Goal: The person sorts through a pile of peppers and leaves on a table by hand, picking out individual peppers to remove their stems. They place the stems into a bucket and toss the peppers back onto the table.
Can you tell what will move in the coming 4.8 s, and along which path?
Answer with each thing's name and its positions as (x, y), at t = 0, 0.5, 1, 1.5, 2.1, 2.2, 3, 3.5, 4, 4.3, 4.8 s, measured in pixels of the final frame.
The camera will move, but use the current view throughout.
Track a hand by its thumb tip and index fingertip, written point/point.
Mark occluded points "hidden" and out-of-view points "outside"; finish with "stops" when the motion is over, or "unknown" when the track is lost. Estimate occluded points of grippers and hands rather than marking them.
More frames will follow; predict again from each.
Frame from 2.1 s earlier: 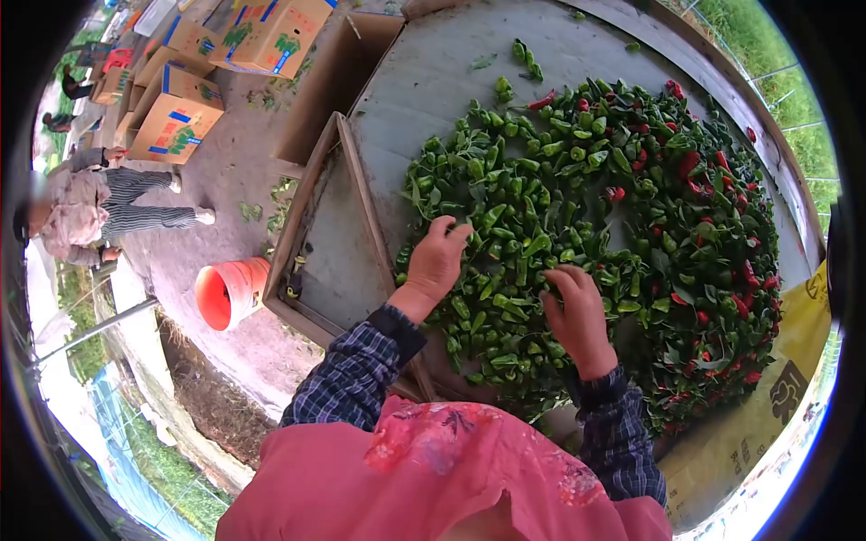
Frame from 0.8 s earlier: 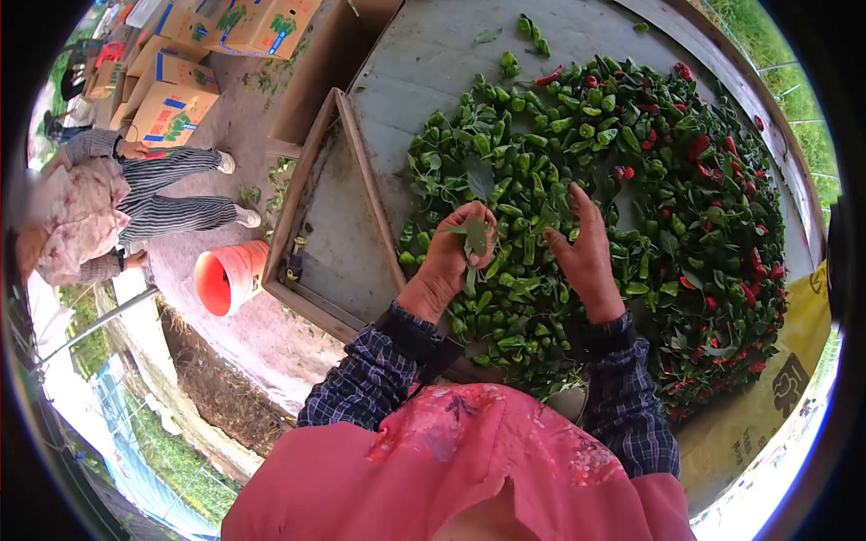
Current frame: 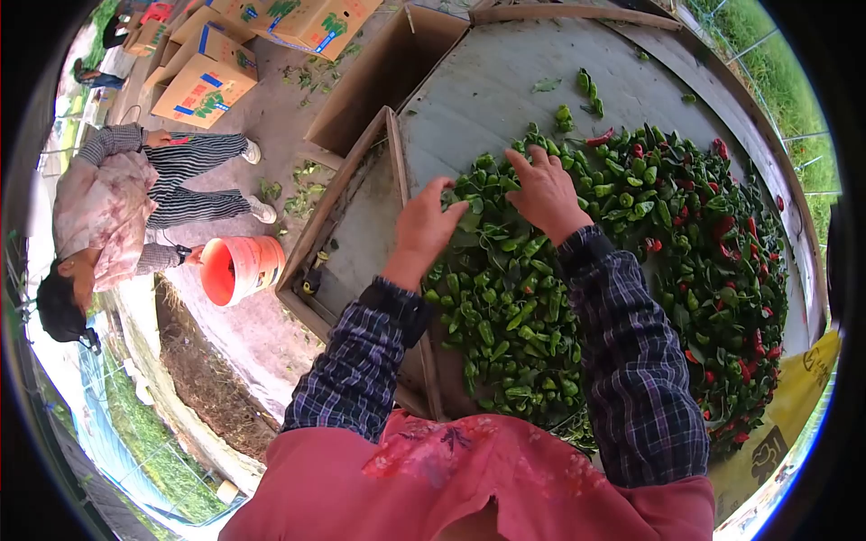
bunch of leafy pepper stems: (464, 216) (483, 219) (486, 307) (495, 335) (527, 355) (515, 353) (496, 360) (501, 361) (549, 379) (549, 375) (507, 342)
left hand: (468, 207)/(449, 187) (486, 196)/(479, 193) (480, 276)/(490, 282) (516, 297)/(520, 302) (529, 320)/(531, 325) (516, 320)/(519, 329) (506, 346)/(519, 348) (525, 341)/(530, 348) (567, 376)/(558, 374) (566, 385)/(556, 389) (513, 364)/(523, 350)
right hand: (517, 197)/(515, 164) (609, 233)/(601, 227) (625, 300)/(621, 300) (597, 329)/(597, 317) (548, 368)/(554, 352) (556, 377)/(561, 358) (577, 354)/(578, 338) (575, 370)/(573, 357) (579, 347)/(571, 345) (595, 331)/(579, 337) (573, 310)/(587, 280)

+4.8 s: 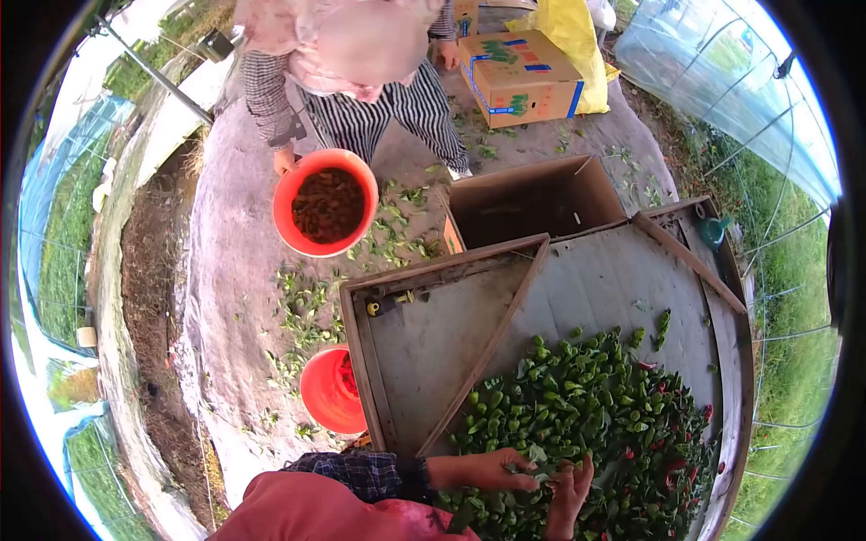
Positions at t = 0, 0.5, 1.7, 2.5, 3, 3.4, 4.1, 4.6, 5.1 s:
bunch of leafy pepper stems: (528, 468) (532, 437) (274, 285) hidden hidden hidden hidden hidden hidden
left hand: (530, 485)/(530, 478) (539, 451)/(536, 457) (286, 293)/(282, 286) (496, 391)/(506, 381) (571, 476)/(571, 466) (563, 465)/(560, 477) (554, 514)/(537, 521) (510, 464)/(512, 470) (533, 396)/(540, 387)
right hand: (571, 468)/(587, 453) (570, 447)/(582, 432) (562, 481)/(574, 467) (594, 436)/(617, 421) (602, 482)/(603, 475) (548, 507)/(560, 493) (596, 472)/(591, 460) (598, 459)/(603, 453) (539, 434)/(539, 425)

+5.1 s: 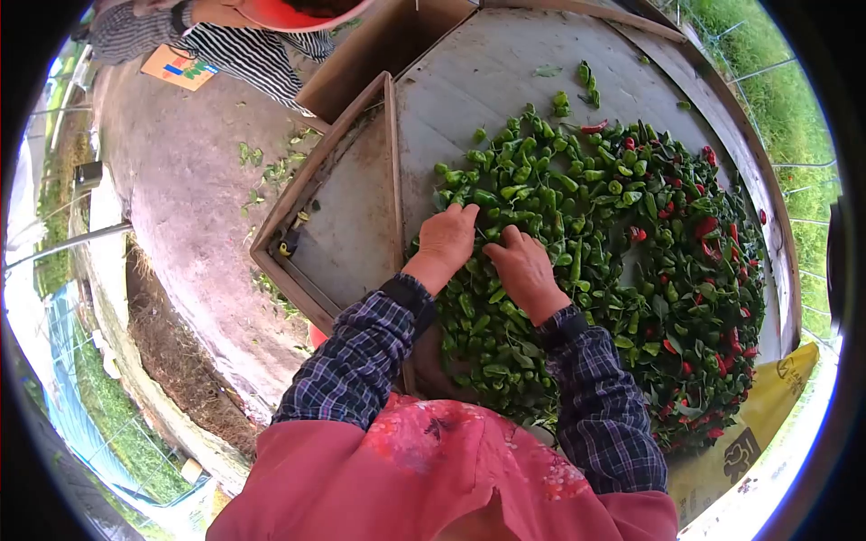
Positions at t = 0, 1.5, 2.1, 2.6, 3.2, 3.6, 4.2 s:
small green pepper: hidden hidden hidden (548, 217) (551, 283) (553, 246) hidden
left hand: (472, 226)/(474, 214) (444, 188)/(434, 192) (447, 148)/(458, 153) (530, 204)/(554, 222) (555, 302)/(548, 318) (537, 264)/(543, 286) (245, 212)/(224, 208)
right hand: (502, 263)/(495, 253) (554, 181)/(558, 168) (531, 167)/(532, 163) (544, 248)/(545, 223) (552, 287)/(551, 274) (545, 243)/(539, 249) (616, 294)/(634, 273)

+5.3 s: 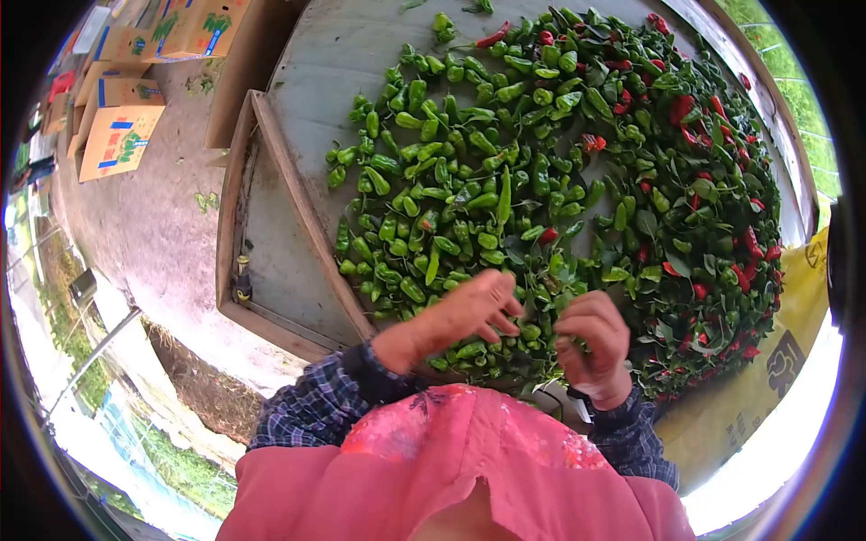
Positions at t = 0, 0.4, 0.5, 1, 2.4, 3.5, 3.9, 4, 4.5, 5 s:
small leafy pepper sprig: (552, 287) (522, 282) (524, 287) (525, 381) (526, 383) (493, 418) (420, 376) (357, 364) hidden hidden
left hand: (503, 274)/(507, 292) (516, 294)/(506, 294) (516, 306)/(504, 303) (504, 373)/(502, 363) (534, 370)/(539, 378) (487, 422)/(476, 419) (418, 360)/(416, 366) (347, 353)/(348, 348) (319, 399)/(303, 387) (559, 232)/(554, 223)
right hand: (555, 337)/(561, 326) (555, 306)/(555, 286) (547, 297)/(544, 268) (568, 391)/(547, 376) (554, 432)/(564, 418) (566, 380)/(561, 391) (531, 309)/(540, 301) (539, 317)/(549, 307) (584, 285)/(577, 283) (570, 288)/(582, 277)

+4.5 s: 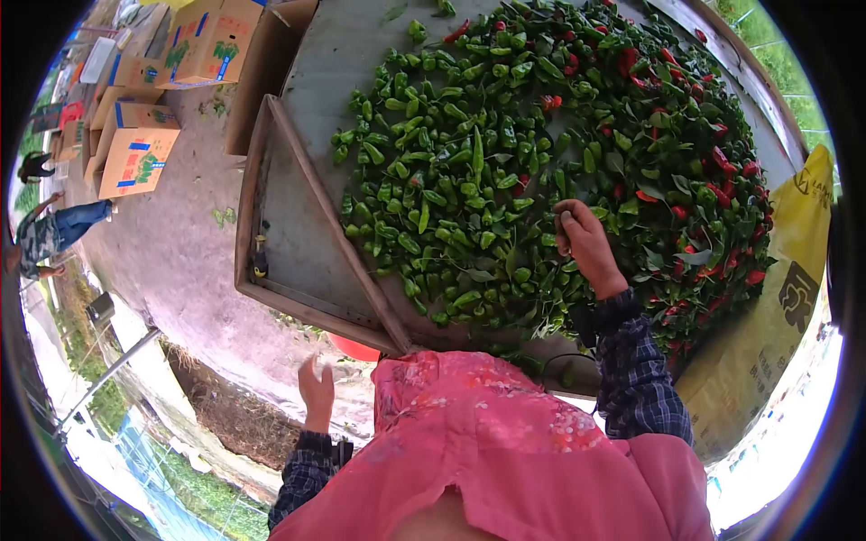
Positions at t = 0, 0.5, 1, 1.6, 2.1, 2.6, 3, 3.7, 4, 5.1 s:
pointed red pepper: hidden hidden hidden hidden hidden hidden hidden (604, 114) (576, 137) hidden
left hand: (329, 370)/(313, 359) (529, 173)/(522, 165) (512, 205)/(510, 193) (480, 99)/(468, 97) (522, 100)/(541, 86) (460, 126)/(474, 120) (488, 90)/(492, 84) (516, 98)/(505, 100) (435, 168)/(451, 169) (380, 189)/(371, 163)
right hand: (559, 215)/(554, 216) (548, 221)/(558, 212) (554, 202)/(556, 190) (531, 150)/(528, 138) (566, 62)/(577, 51) (556, 104)/(556, 87) (546, 53)/(537, 39) (613, 111)/(609, 103) (586, 129)/(566, 118) (561, 156)/(563, 130)

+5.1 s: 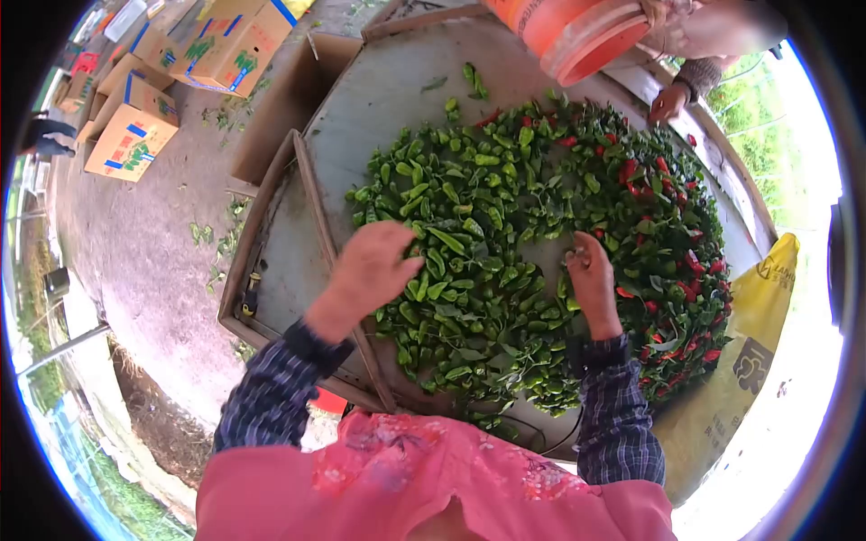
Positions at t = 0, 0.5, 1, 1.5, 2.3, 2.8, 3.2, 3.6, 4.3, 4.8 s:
long slender red pepper: (487, 120) (487, 120) (487, 120) (487, 120) (492, 130) (468, 107) (486, 133) (518, 156) (463, 161) (467, 209)
plump green pepper: hidden hidden hidden hidden hidden hidden hidden (523, 203) (525, 232) hidden
left hand: (414, 267)/(411, 241) (484, 233)/(482, 222) (555, 235)/(547, 210) (532, 229)/(526, 210) (485, 130)/(474, 129) (465, 105)/(468, 115) (481, 126)/(489, 135) (473, 173)/(471, 171) (463, 155)/(481, 155) (474, 214)/(501, 209)
right hand: (565, 257)/(571, 235) (541, 190)/(542, 175) (577, 210)/(563, 215) (574, 176)/(566, 177) (553, 201)/(558, 187) (555, 166)/(551, 162) (501, 175)/(503, 167) (542, 185)/(529, 191) (540, 213)/(525, 216) (539, 250)/(541, 239)

